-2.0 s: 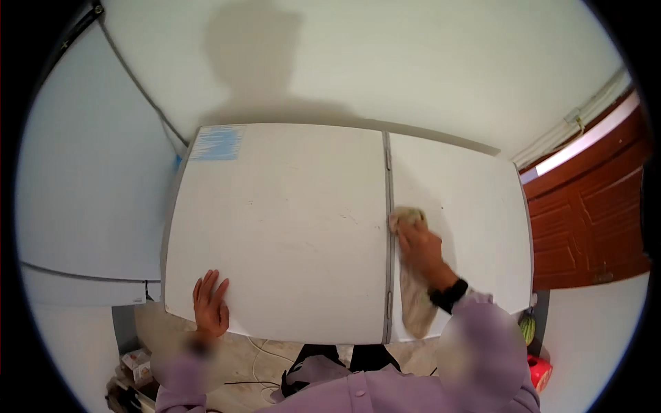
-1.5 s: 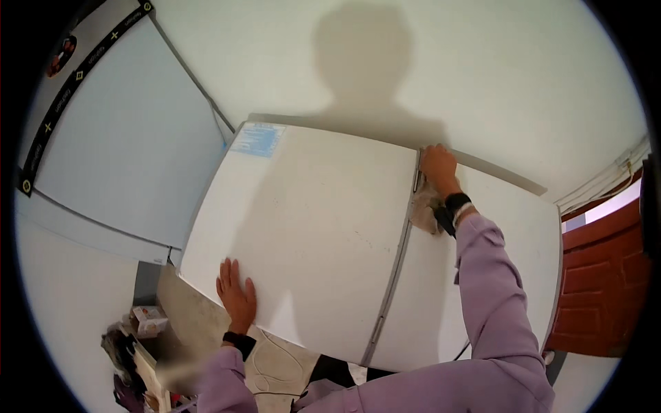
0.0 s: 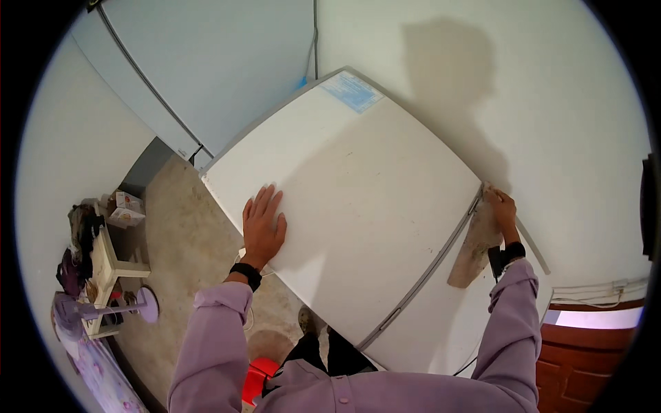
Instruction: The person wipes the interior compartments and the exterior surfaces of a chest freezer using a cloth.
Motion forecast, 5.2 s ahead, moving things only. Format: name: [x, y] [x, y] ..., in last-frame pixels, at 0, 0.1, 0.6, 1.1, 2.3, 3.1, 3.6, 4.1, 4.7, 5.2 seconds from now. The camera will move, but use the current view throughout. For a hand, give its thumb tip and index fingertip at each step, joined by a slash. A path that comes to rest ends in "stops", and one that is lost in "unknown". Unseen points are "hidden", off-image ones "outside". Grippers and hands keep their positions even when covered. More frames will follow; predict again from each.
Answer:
beige cleaning cloth: [478, 235] [480, 239] [480, 232] [482, 234] [476, 207] [407, 318] [436, 323] [420, 302] [401, 301] [413, 291]
right hand: [492, 194]/[494, 191] [502, 197]/[501, 196] [491, 220]/[504, 210] [474, 226]/[490, 225] [487, 199]/[488, 195] [388, 332]/[405, 327] [463, 325]/[456, 311] [424, 327]/[437, 318] [388, 336]/[390, 334] [389, 312]/[428, 287]

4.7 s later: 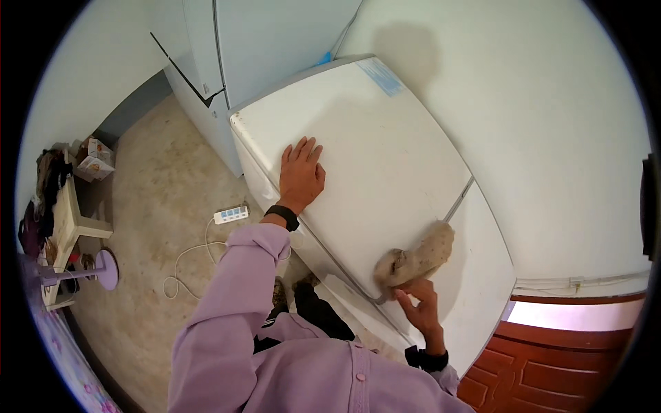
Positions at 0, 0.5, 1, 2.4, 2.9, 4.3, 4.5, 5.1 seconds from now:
beige cleaning cloth: [417, 258] [417, 254] [451, 209] [424, 224] [427, 163] [448, 163] [444, 190] [424, 146]
right hand: [405, 290]/[405, 288] [394, 274]/[431, 252] [446, 219]/[470, 204] [414, 255]/[420, 232] [423, 174]/[434, 155] [452, 168]/[462, 158] [437, 213]/[451, 190] [423, 138]/[436, 126]

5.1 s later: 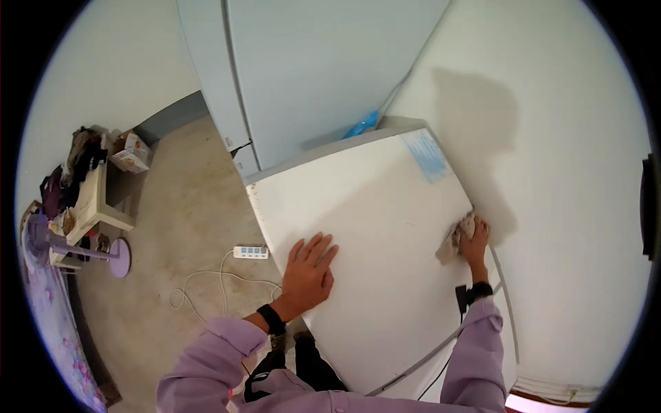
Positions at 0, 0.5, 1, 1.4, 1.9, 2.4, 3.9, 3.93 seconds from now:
beige cleaning cloth: [459, 236] [377, 145] [255, 209] [365, 254] [439, 216] [387, 143] [477, 269] [477, 270]
left hand: [324, 268]/[334, 248] [324, 268]/[335, 250] [299, 286]/[301, 271] [277, 250]/[260, 234] [278, 223]/[251, 217] [290, 223]/[262, 217] [288, 217]/[265, 210] [290, 216]/[268, 209]
right hand: [459, 229]/[477, 216] [359, 149]/[372, 128] [263, 236]/[253, 208] [380, 281]/[380, 252] [436, 197]/[444, 189] [377, 157]/[382, 140] [467, 280]/[475, 275] [464, 280]/[471, 274]

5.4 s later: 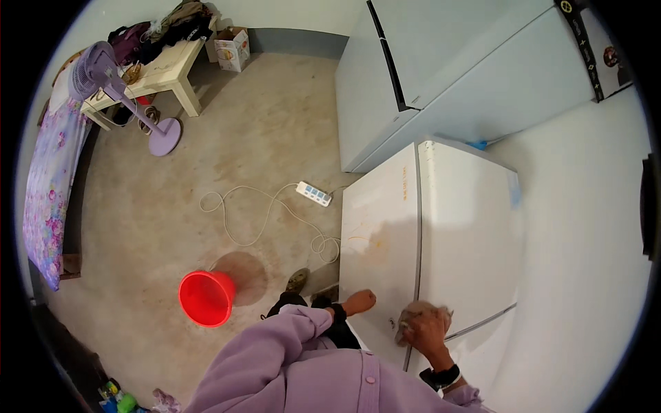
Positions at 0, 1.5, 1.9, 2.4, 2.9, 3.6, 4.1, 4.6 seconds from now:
beige cleaning cloth: [422, 318] [427, 178] [425, 309] [409, 362] [403, 229] [388, 234] [386, 375] [377, 407]
left hand: [374, 302]/[373, 302] [427, 174]/[417, 167] [421, 310]/[415, 293] [403, 359]/[405, 350] [405, 224]/[399, 212] [387, 231]/[387, 222] [389, 380]/[387, 365] outside/[377, 408]
right hand: [408, 324]/[410, 317] [437, 324]/[451, 310] [453, 316]/[451, 307] [419, 402]/[429, 392] [410, 411]/[421, 403] [409, 412]/[423, 402] outside outside

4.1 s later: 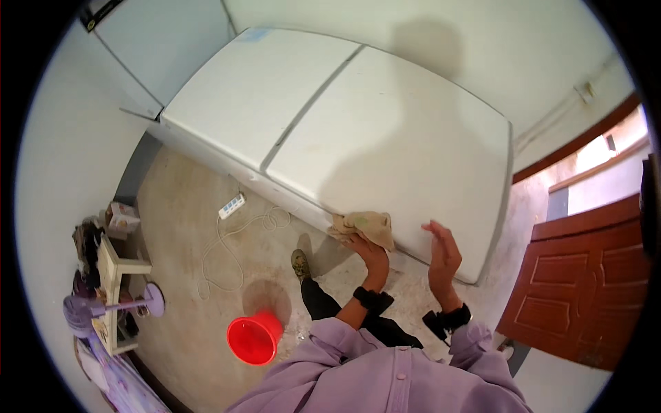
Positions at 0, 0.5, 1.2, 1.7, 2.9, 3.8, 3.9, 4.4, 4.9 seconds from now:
beige cleaning cloth: [366, 229] [446, 259] [451, 248] [296, 159] [329, 170] [470, 232] [479, 223] [501, 146] [504, 166]
left hand: [372, 229]/[354, 220] [454, 268]/[451, 261] [410, 258]/[410, 241] [271, 131]/[271, 121] [281, 140]/[279, 126] [282, 151]/[277, 130] [282, 152]/[277, 131] [275, 154]/[273, 132] [280, 147]/[277, 127]
right hand: [438, 240]/[434, 226] [471, 326]/[470, 321] [433, 270]/[458, 251] [279, 185]/[290, 157] [303, 177]/[307, 152] [463, 246]/[478, 225] [474, 233]/[490, 215] [503, 131]/[512, 122] [502, 164]/[514, 151]

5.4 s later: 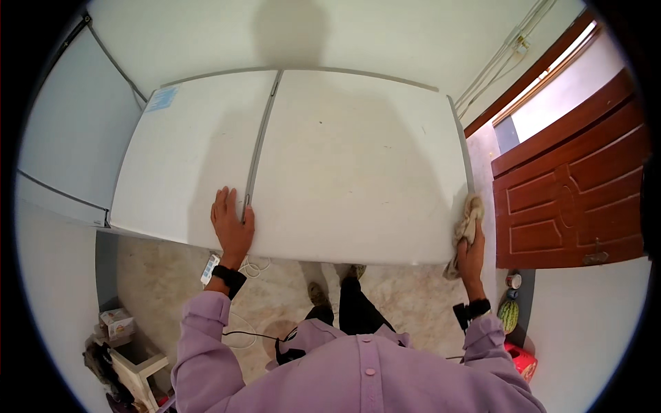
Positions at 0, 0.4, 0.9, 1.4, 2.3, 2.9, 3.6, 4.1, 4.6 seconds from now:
beige cleaning cloth: [467, 229] [473, 260] [427, 226] [417, 147] [428, 244] [429, 123] [395, 131] [368, 117] [349, 141]
right hand: [464, 241]/[476, 220] [480, 266]/[488, 246] [461, 258]/[468, 237] [429, 160]/[429, 138] [434, 268]/[442, 267] [431, 138]/[438, 131] [410, 141]/[411, 133] [377, 132]/[379, 126] [368, 148]/[369, 142]

